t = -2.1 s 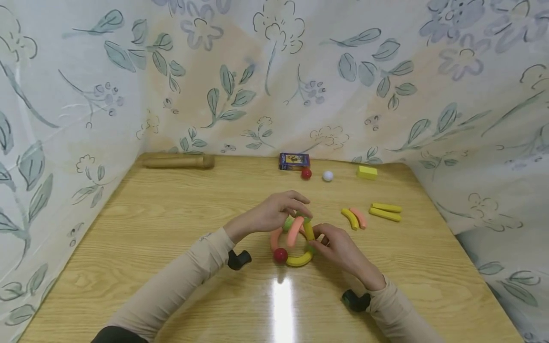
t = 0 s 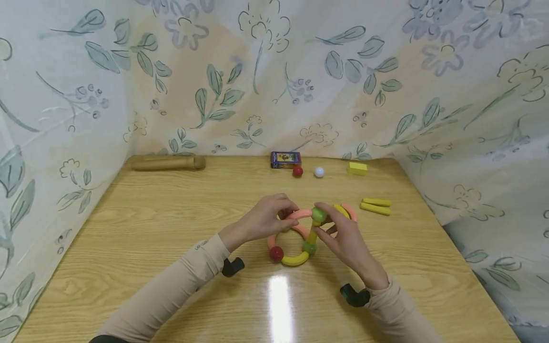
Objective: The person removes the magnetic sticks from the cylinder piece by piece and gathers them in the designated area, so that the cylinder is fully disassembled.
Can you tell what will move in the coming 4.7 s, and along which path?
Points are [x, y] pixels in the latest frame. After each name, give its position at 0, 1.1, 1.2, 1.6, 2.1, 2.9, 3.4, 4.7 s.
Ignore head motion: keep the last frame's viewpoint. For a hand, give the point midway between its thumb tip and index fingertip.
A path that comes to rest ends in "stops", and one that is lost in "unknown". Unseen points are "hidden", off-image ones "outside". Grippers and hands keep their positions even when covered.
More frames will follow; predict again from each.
pink curved magnetic stick: [298, 214] [285, 210] [273, 204] [198, 213] [194, 215] [186, 218] stops
green magnetic ball: [318, 215] [316, 213] [315, 213] [313, 212] [313, 210] [313, 212] [308, 210] [303, 177]
yellow straight magnetic stick: [314, 232] [310, 230] [310, 229] [309, 229] [309, 228] [308, 229] [302, 225] [302, 228]
yellow curved magnetic stick: [296, 260] [296, 260] [296, 260] [296, 260] [296, 260] [292, 258] [288, 256] [281, 256]
red magnetic ball: [276, 253] [276, 253] [276, 253] [276, 253] [276, 253] [275, 254] [269, 253] [264, 251]
green magnetic ball: [309, 247] [309, 247] [309, 247] [309, 247] [309, 247] [303, 243] [297, 240] [293, 240]
green magnetic ball: [286, 229] [286, 229] [286, 229] [286, 229] [286, 229] [276, 223] [268, 222] [266, 221]
pink curved magnetic stick: [301, 230] [301, 230] [301, 230] [301, 230] [301, 230] [292, 227] [285, 224] [281, 224]
pink curved magnetic stick: [271, 239] [271, 239] [271, 239] [271, 239] [271, 239] [270, 230] [263, 228] [258, 228]
left hand: [301, 221] [285, 215] [273, 209] [198, 218] [219, 216] [279, 257] [274, 257] [267, 254]
right hand: [316, 219] [313, 219] [313, 218] [311, 217] [312, 212] [311, 213] [306, 210] [313, 198]

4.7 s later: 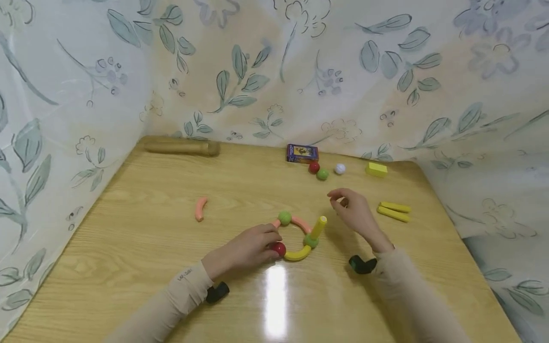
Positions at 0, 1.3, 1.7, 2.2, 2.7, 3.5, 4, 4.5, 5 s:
yellow straight magnetic stick: [318, 228] [318, 224] [363, 209] [392, 213] stops
yellow curved magnetic stick: [298, 255] [298, 255] [298, 255] [298, 255] [294, 255] [298, 252] [291, 258] [277, 256] [214, 218]
red magnetic ball: [280, 250] [279, 251] [276, 250] [275, 249] [278, 248] [273, 245] [276, 227] stops
green magnetic ball: [311, 241] [309, 241] [309, 241] [309, 241] [305, 244] [303, 253] stops
green magnetic ball: [285, 218] [285, 218] [285, 218] [285, 218] [285, 218] [286, 215] [308, 225] stops
pink curved magnetic stick: [301, 224] [301, 224] [301, 224] [301, 224] [301, 224] [300, 219] [315, 236] stops
pink curved magnetic stick: [276, 224] [276, 224] [276, 224] [276, 224] [273, 223] [275, 221] [292, 220] stops
left hand: [283, 253] [280, 253] [278, 252] [276, 252] [284, 254] [278, 247] [287, 251] [271, 250] [212, 216]
right hand: [333, 198] [311, 234] [365, 217] [405, 222] [307, 249] [308, 245] [301, 261] stops

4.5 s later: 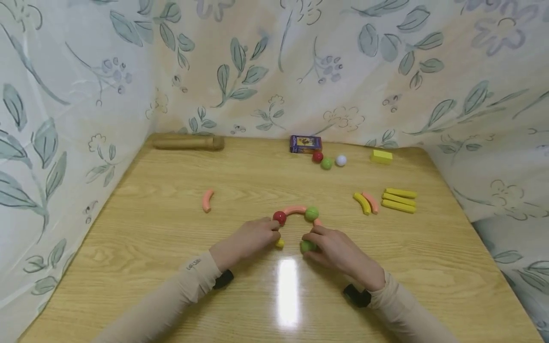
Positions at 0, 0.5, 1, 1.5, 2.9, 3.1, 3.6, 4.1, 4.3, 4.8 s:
yellow curved magnetic stick: [280, 244] [219, 209] [209, 202] stops
red magnetic ball: [280, 218] [280, 218] [280, 218] [281, 212] [292, 165] [291, 165] [288, 152] stops
green magnetic ball: [307, 247] [308, 245] [308, 242] [289, 249] [297, 254] [297, 254] [297, 250] [290, 241] [289, 241] [278, 189]
green magnetic ball: [311, 213] [311, 213] [310, 211] [310, 224] hidden hidden [318, 225] stops
pink curved magnetic stick: [317, 224] [317, 224] [317, 230] [303, 247] [314, 250] [314, 250] [312, 246] [304, 247] stops
pink curved magnetic stick: [295, 210] [295, 210] [295, 210] [297, 213] [300, 215] [301, 215] [303, 213] [309, 215] [308, 214] [311, 211]
left hand: [275, 239] [217, 208] [242, 216] [283, 214] [292, 166] [292, 165] [303, 231] [293, 245] [291, 244] [281, 193]
right hand: [306, 249] [307, 248] [318, 231] [307, 241] [313, 221] [313, 219] [318, 238] [313, 250] [310, 248] [311, 245]

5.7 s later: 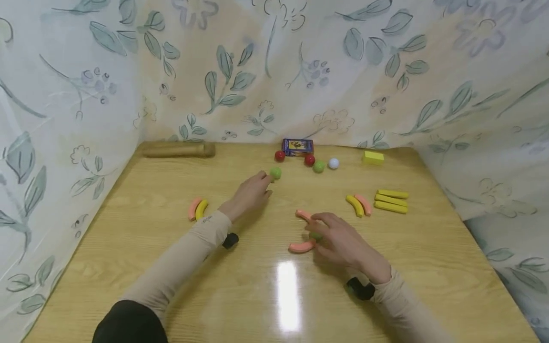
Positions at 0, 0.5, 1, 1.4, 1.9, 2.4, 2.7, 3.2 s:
green magnetic ball: [316, 233] [300, 243] [300, 241] [302, 240] [302, 239] [300, 239] [285, 239] [279, 237]
pink curved magnetic stick: [302, 248] [288, 243] [280, 242] hidden hidden hidden [204, 212] [204, 212]
pink curved magnetic stick: [304, 215] [306, 218] [309, 221] [311, 219] [307, 218] [306, 223] [298, 241] [295, 248]
left hand: [274, 188] [289, 243] [281, 241] [247, 223] unknown
right hand: [311, 240] [299, 245] [299, 246] [301, 244] [301, 244] [307, 230] [301, 241] [298, 249]

